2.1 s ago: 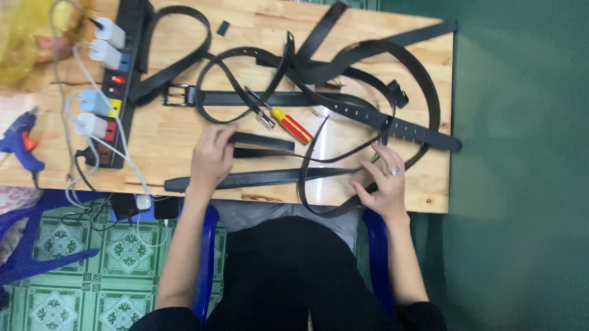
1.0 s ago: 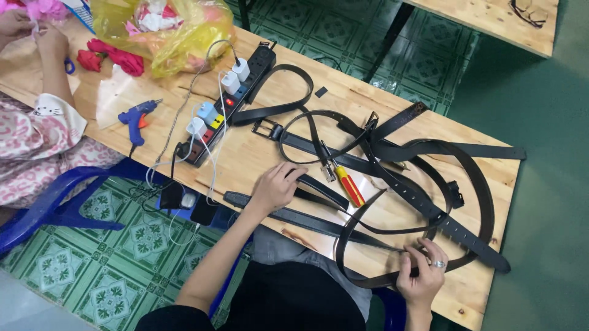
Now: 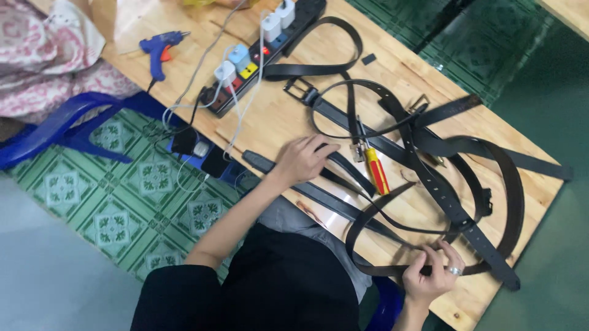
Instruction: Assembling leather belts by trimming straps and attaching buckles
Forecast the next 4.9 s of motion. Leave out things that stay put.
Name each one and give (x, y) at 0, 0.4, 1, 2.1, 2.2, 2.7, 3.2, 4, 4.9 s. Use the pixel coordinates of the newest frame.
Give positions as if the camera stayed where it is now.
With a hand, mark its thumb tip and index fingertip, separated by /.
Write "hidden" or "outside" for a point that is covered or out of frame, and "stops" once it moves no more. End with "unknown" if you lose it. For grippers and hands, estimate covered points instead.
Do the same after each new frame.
black leather belt strap without buckle: (396, 224) (423, 250) (415, 244) (374, 196) (373, 195) (378, 199) (381, 198) (382, 200) (377, 203)
blue-handled scissors: hidden hidden hidden hidden hidden hidden (166, 9) (402, 124) (126, 17)
left hand: (323, 152)/(338, 148) (394, 167)/(403, 159) (307, 159)/(309, 151) outside outside outside (185, 5)/outside (386, 147)/(383, 109) (126, 33)/(121, 29)
right hand: (426, 250)/(423, 245) (449, 212)/(476, 186) (455, 184)/(457, 184) (444, 182)/(443, 177) (443, 180)/(442, 175) (443, 184)/(443, 179) (455, 172)/(468, 163) (464, 172)/(471, 164) (465, 166)/(466, 159)

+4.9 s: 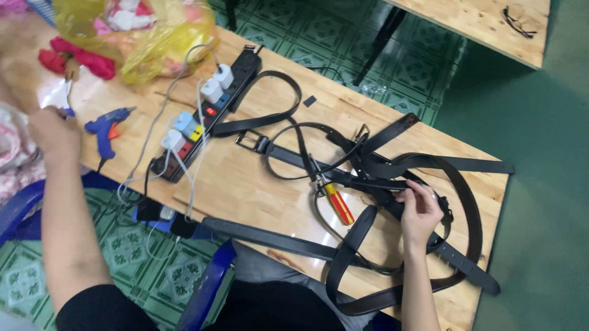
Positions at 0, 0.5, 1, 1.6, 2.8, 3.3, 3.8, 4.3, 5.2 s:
black leather belt strap without buckle: (339, 239) (339, 228) (348, 228) (352, 235) (354, 231) (357, 230) (352, 227) (357, 225) (358, 225)
black-handled scissors: hidden hidden hidden (413, 194) (441, 184) (429, 184) (436, 192) (396, 205) (385, 200)
right hand: (408, 187)/(407, 181) (409, 191)/(412, 182) (410, 191)/(413, 182) (446, 205)/(415, 183) (449, 201)/(451, 188) (452, 207)/(433, 197) (412, 204)/(404, 194) (382, 214)/(382, 208) (374, 214)/(376, 215)

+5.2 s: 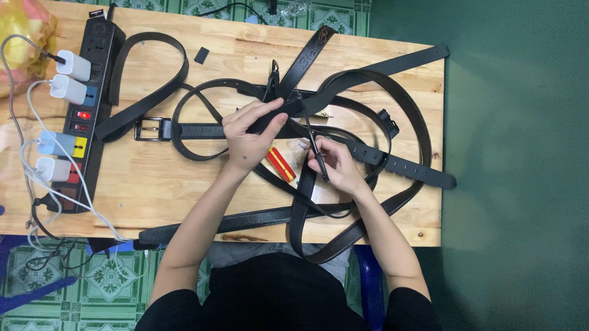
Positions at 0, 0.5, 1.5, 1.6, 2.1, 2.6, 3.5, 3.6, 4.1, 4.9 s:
left hand: (287, 112)/(284, 100) (290, 114)/(289, 103) (287, 109)/(287, 100) (285, 108)/(287, 100) (287, 113)/(286, 104) (296, 123)/(296, 118) (290, 121)/(292, 117) (290, 123)/(293, 119) (296, 126)/(297, 122) (297, 125)/(297, 111)
right hand: (306, 161)/(310, 159) (308, 160)/(310, 161) (305, 156)/(310, 158) (305, 157)/(312, 158) (300, 158)/(306, 153) (293, 169)/(307, 158) (296, 170)/(306, 171) (295, 170)/(307, 173) (295, 169)/(306, 169) (304, 163)/(312, 165)

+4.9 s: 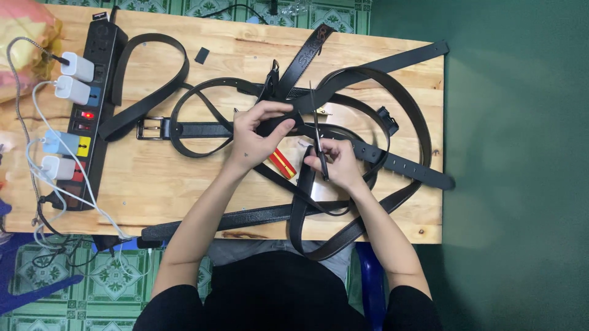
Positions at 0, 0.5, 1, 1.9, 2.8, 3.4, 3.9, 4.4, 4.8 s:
black-handled scissors: (318, 136) (309, 141) (307, 138) (309, 142) (307, 139) (311, 140) (311, 141) (325, 133) (331, 158)
left hand: (295, 120)/(295, 106) (293, 116)/(293, 108) (293, 115)/(290, 106) (296, 120)/(297, 116) (293, 119)/(292, 114) (299, 124)/(299, 117) (296, 122)/(297, 117) (285, 113)/(285, 104) (253, 95)/(254, 82)
right hand: (303, 159)/(311, 161) (298, 165)/(306, 166) (298, 164)/(307, 165) (295, 165)/(307, 163) (293, 164)/(305, 169) (297, 166)/(305, 169) (296, 167)/(309, 164) (304, 157)/(312, 163) (344, 179)/(351, 182)

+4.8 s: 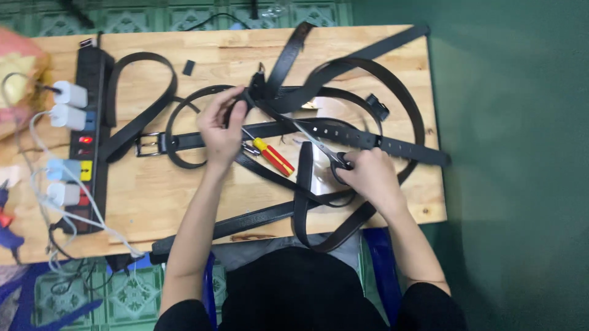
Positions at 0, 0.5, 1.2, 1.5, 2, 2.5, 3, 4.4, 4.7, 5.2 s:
black-handled scissors: (324, 150) (315, 154) (319, 161) stops
black belt buckle: (377, 108) (377, 108) (375, 104) (405, 98) (326, 134) (318, 140) (315, 140) (304, 153) (306, 151) (308, 147)
left hand: (241, 99)/(240, 87) (267, 127)/(271, 115) (276, 133)/(267, 122) (283, 140)/(276, 121) (295, 147)/(295, 128) (297, 148)/(298, 129) (299, 155)/(299, 134) (297, 173)/(296, 156) (293, 157)/(292, 153) (289, 149)/(293, 144)
right hand: (341, 170)/(349, 172) (332, 167)/(338, 155) (370, 112)/(373, 97) (397, 93)/(398, 84) (321, 140)/(319, 128) (318, 144)/(314, 134) (322, 141)/(311, 132) (301, 160)/(298, 154) (302, 154)/(302, 145) (300, 154)/(298, 140)

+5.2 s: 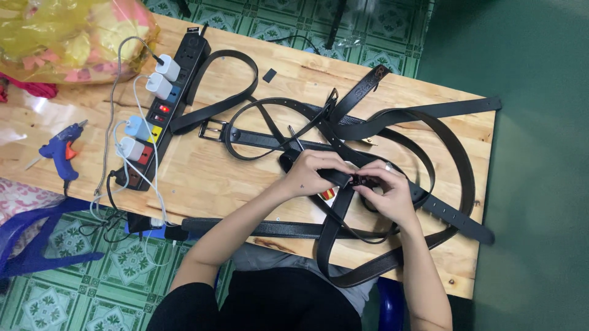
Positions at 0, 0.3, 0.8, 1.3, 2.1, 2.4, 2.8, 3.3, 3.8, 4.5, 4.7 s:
left hand: (348, 178)/(355, 175) (352, 192)/(358, 171) (355, 177)/(359, 165) (354, 180)/(361, 169) (354, 183)/(357, 170) (353, 182)/(355, 169) (353, 181)/(355, 170) (354, 180)/(357, 169) (355, 179)/(360, 163) (351, 176)/(354, 165) (352, 178)/(353, 167)

